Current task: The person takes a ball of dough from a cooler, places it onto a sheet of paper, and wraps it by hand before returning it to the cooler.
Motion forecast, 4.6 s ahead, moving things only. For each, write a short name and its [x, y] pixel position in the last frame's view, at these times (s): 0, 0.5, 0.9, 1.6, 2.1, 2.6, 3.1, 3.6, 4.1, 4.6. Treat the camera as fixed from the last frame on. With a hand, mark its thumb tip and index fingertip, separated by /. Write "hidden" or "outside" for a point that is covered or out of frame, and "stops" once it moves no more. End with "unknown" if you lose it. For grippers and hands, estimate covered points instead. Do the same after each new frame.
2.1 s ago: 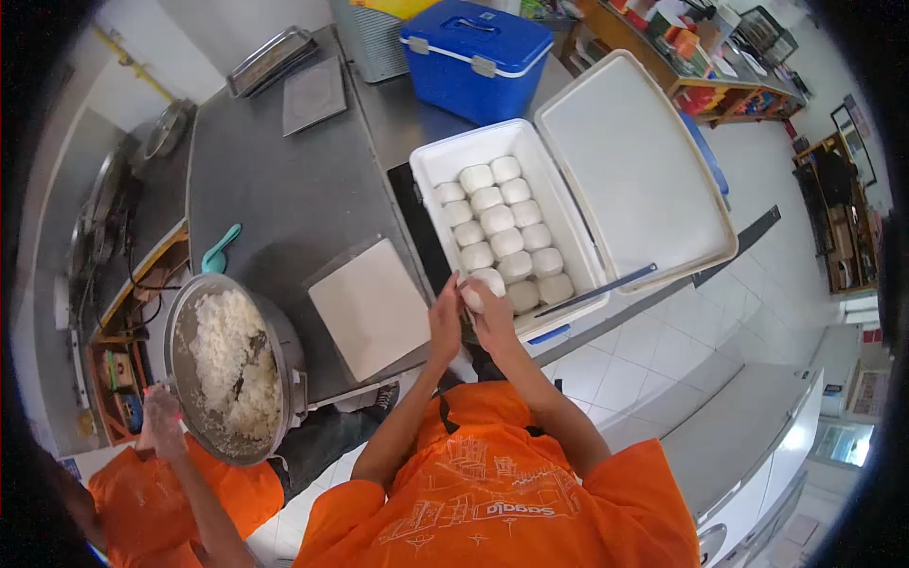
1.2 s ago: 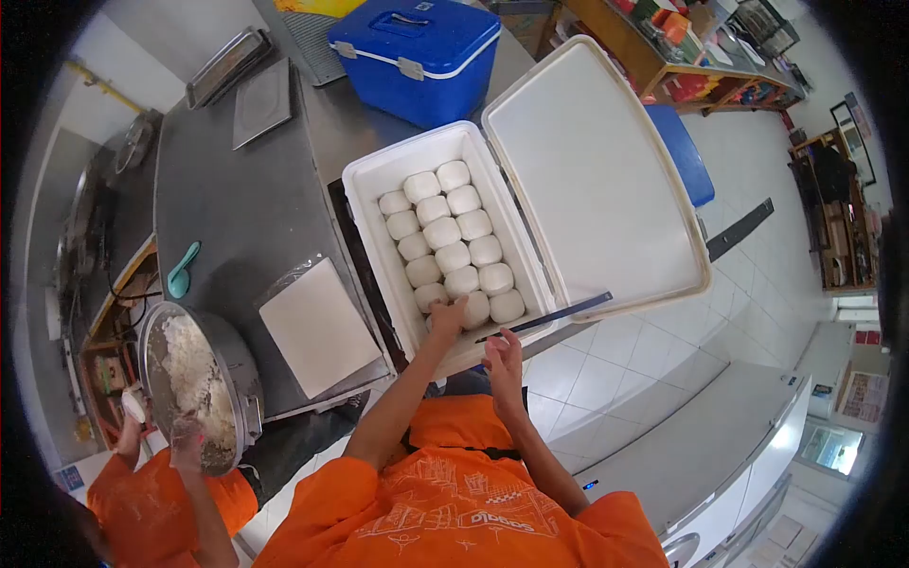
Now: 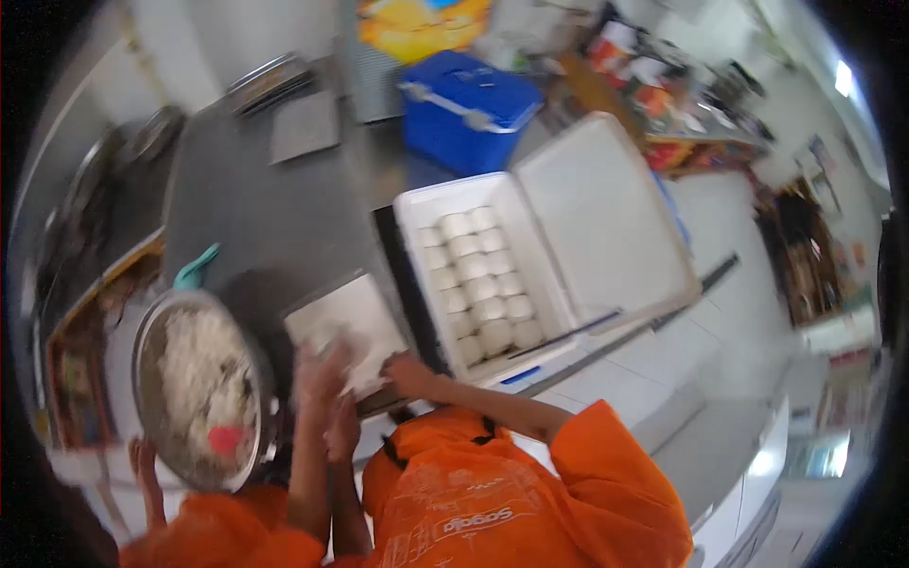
wrapped white rice ball: [328, 342] [328, 342] [328, 342] [328, 342] [328, 342] [328, 342] [339, 351] [340, 353] [343, 362] [343, 366]
white wrapping paper sheet: [345, 335] [345, 335] [345, 340] [348, 337] [349, 338] [349, 338] [348, 339] [351, 340] [349, 346] [353, 355]
left hand: [343, 364]/[340, 342] [348, 392]/[343, 381] [348, 385]/[344, 384] [312, 364]/[300, 356] [362, 385]/[353, 362] [360, 380]/[343, 358] [362, 378]/[350, 355] [368, 376]/[354, 352] [378, 374]/[359, 349] [350, 376]/[339, 355]
right hand: [388, 384]/[385, 379] [379, 381]/[381, 377] [372, 381]/[374, 375] [385, 322]/[392, 319] [389, 322]/[401, 312] [383, 319]/[398, 320] [378, 305]/[381, 309] [372, 311]/[371, 296] [340, 336]/[333, 334] [352, 364]/[338, 354]

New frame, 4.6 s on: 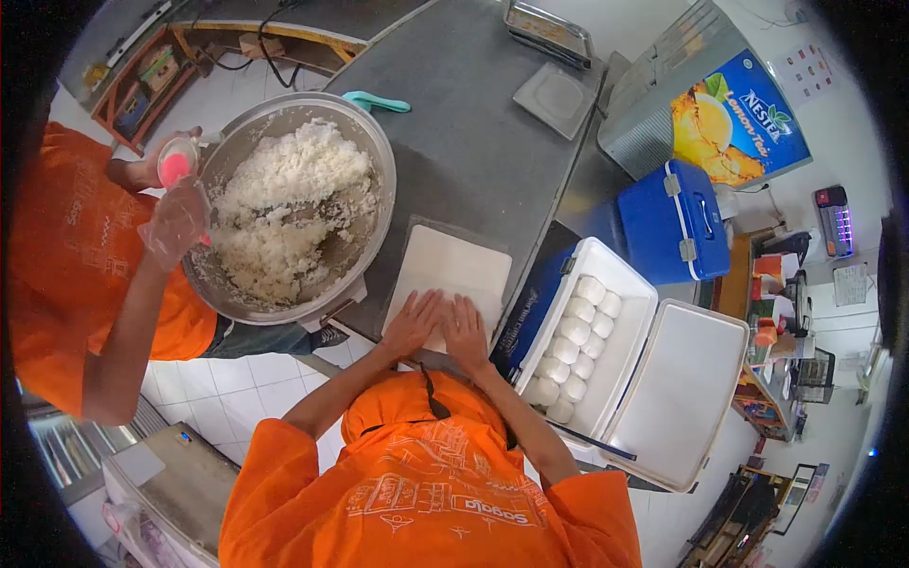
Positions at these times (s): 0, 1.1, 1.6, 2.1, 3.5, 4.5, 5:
wrapped white rice ball: [440, 315] [443, 295] [467, 311] [520, 333] [576, 286] stops
wrapped white rice ball: hidden hidden hidden hidden [458, 305] [444, 308] [438, 311]
white wrapping paper sheet: [443, 308] [444, 296] [469, 312] [525, 334] hidden hidden hidden
white wrapping paper sheet: hidden hidden [461, 287] [461, 287] [464, 297] [449, 291] [443, 296]
left hand: [432, 325]/[445, 304] [424, 289]/[438, 273] [454, 304]/[465, 290] [507, 325]/[510, 317] [429, 313]/[428, 300] [447, 332]/[454, 305] [444, 338]/[446, 308]
right hand: [450, 321]/[448, 304] [463, 301]/[468, 293] [490, 316]/[493, 305] [521, 335]/[521, 320] [495, 324]/[499, 315] [488, 272]/[508, 254] [459, 268]/[457, 269]

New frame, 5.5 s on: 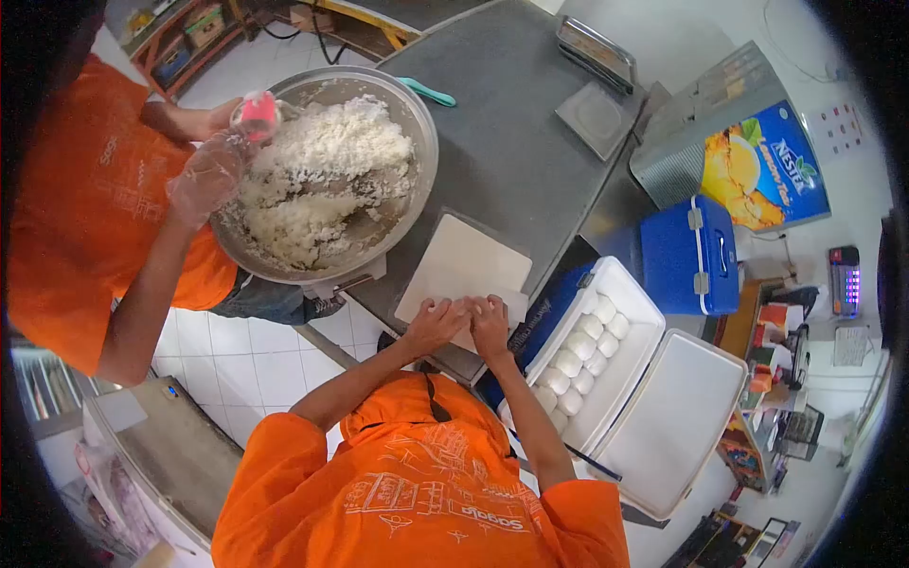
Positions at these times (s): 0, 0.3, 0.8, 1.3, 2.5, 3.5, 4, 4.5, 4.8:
wrapped white rice ball: [457, 312] [463, 306] [459, 304] [462, 287] [560, 371] [578, 317] [571, 308] [583, 315] [583, 315]
white wrapping paper sheet: [463, 305] [465, 302] [457, 303] [456, 283] [550, 369] hidden hidden hidden hidden
left hand: [457, 325]/[463, 299] [450, 313]/[461, 293] [434, 308]/[439, 301] [445, 280]/[451, 269] [553, 350]/[550, 333] [602, 286]/[589, 290] [466, 352]/[476, 339] [421, 331]/[432, 326] [422, 327]/[435, 317]
right hand: [473, 311]/[468, 296] [476, 315]/[482, 303] [475, 314]/[480, 301] [474, 294]/[480, 287] [559, 371]/[567, 348] [583, 316]/[575, 316] [576, 311]/[565, 313] [494, 354]/[499, 343] [466, 348]/[471, 340]

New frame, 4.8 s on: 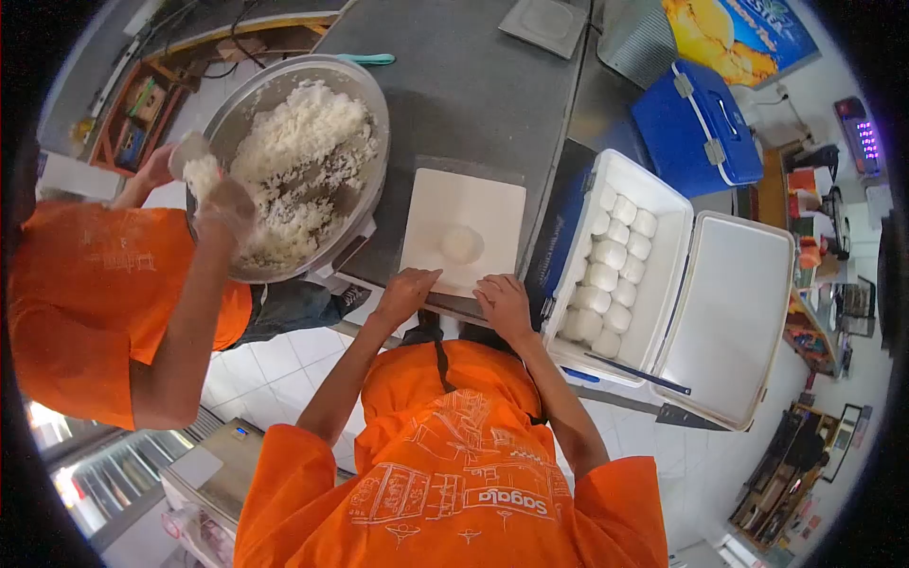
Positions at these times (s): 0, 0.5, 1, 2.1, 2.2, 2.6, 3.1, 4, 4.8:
wrapped white rice ball: [460, 244] [460, 244] [459, 245] [457, 251] [460, 245] [461, 254] [462, 241] [561, 242] [596, 244]
white wrapping paper sheet: [463, 233] [465, 229] [463, 232] [461, 249] [462, 246] [462, 255] [460, 241] [534, 238] hidden
left hand: [428, 284]/[437, 269] [419, 243]/[417, 234] [452, 284]/[466, 258] [439, 261]/[436, 235] [437, 232]/[434, 208] [442, 265]/[442, 246] [437, 238]/[443, 222] [549, 230]/[559, 217] [515, 290]/[507, 261]
right hand: [480, 291]/[482, 282] [501, 247]/[503, 250] [507, 227]/[514, 212] [471, 264]/[476, 239] [483, 240]/[487, 223] [484, 263]/[482, 246] [487, 238]/[488, 224] [553, 246]/[545, 228] [575, 256]/[588, 260]

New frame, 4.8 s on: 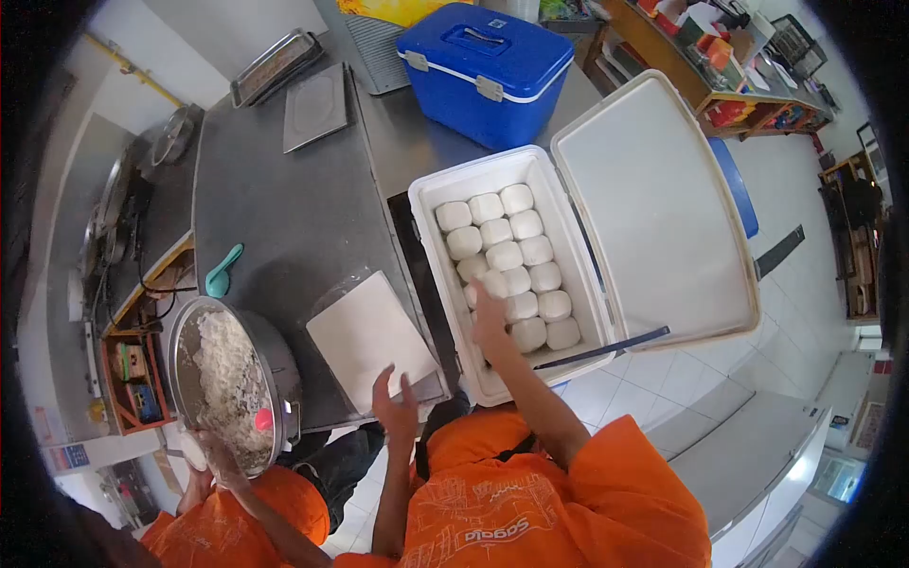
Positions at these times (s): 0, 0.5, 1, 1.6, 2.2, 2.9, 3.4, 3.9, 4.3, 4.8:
left hand: [406, 380]/[383, 364] [368, 407]/[365, 396] [368, 398]/[367, 389] [333, 373]/[332, 368] [374, 386]/[355, 362] [366, 373]/[355, 351] [339, 358]/[324, 339] [348, 370]/[334, 355] [342, 354]/[334, 341] [338, 369]/[334, 352]
right hand: [462, 294]/[481, 283] [469, 263]/[464, 269] [401, 374]/[401, 360] [377, 334]/[384, 330] [377, 294]/[366, 279] [378, 354]/[364, 345] [368, 336]/[364, 321] [386, 345]/[380, 342] [371, 337]/[366, 327] [364, 355]/[361, 343]

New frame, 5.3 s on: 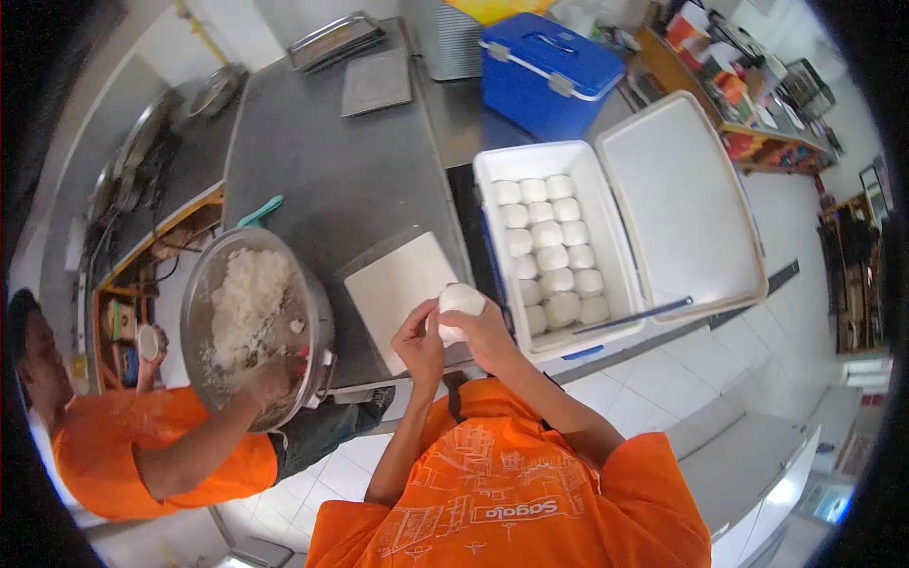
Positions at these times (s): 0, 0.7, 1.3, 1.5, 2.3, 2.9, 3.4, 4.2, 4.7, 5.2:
wrapped white rice ball: [459, 308] [522, 267] stops
left hand: [435, 312]/[438, 305] [427, 357]/[419, 339] [417, 353]/[417, 348] [415, 353]/[415, 349] [401, 351]/[400, 348] [395, 351]/[394, 349] [389, 349]/[389, 348] [405, 353]/[400, 347] [400, 348]/[395, 344] [407, 345]/[406, 345]
right hand: [445, 316]/[445, 295] [520, 263]/[521, 276] [534, 267]/[528, 273] [532, 263]/[532, 264] [445, 336]/[446, 332] [438, 334]/[440, 327] [442, 334]/[445, 324] [443, 334]/[446, 334] [400, 479]/[401, 473] [413, 465]/[405, 457]

